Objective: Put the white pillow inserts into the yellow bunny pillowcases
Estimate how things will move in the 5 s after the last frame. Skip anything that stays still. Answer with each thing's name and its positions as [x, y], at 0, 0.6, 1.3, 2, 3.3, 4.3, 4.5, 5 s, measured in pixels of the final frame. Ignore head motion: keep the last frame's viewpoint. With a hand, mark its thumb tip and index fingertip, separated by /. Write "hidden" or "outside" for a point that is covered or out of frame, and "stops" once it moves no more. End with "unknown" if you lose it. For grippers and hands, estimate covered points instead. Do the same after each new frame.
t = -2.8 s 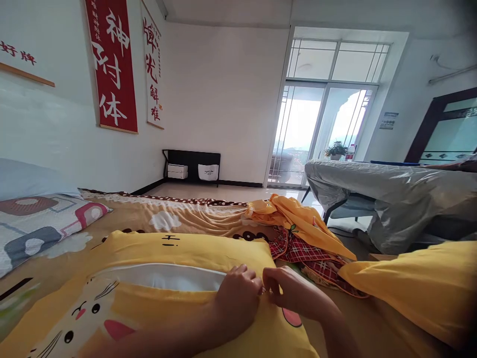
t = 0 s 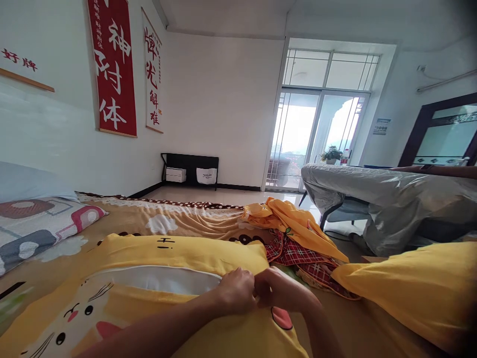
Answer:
yellow bunny pillowcase with white insert: [170, 296] [170, 295] [170, 294] [170, 295] [173, 298] [158, 300] stops
left hand: [256, 300]/[254, 300] [226, 287]/[226, 290] [222, 290]/[224, 288] [223, 287]/[227, 286] [133, 266]/[131, 276] [68, 275]/[73, 278] [63, 272]/[78, 272] [83, 281]/[77, 284]
right hand: [266, 306]/[262, 303] [267, 306]/[266, 302] [241, 305]/[232, 316] [234, 298]/[233, 291] [229, 290]/[237, 302] [93, 300]/[87, 302] [104, 297]/[96, 298] [181, 274]/[190, 285]

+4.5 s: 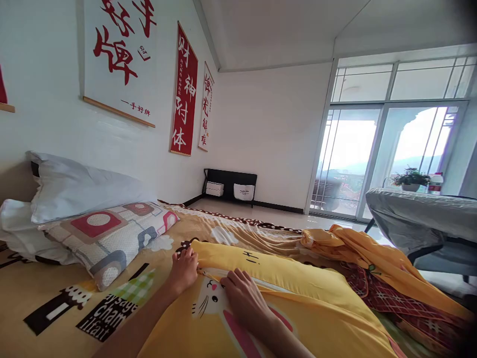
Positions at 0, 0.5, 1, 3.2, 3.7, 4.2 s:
yellow bunny pillowcase with white insert: [257, 306] [260, 306] [261, 306] hidden hidden [265, 352]
left hand: [192, 262]/[197, 264] [209, 273]/[204, 274] [201, 266]/[201, 270] unknown
right hand: [229, 290]/[223, 289] [286, 288]/[294, 301] [345, 304]/[346, 314] unknown

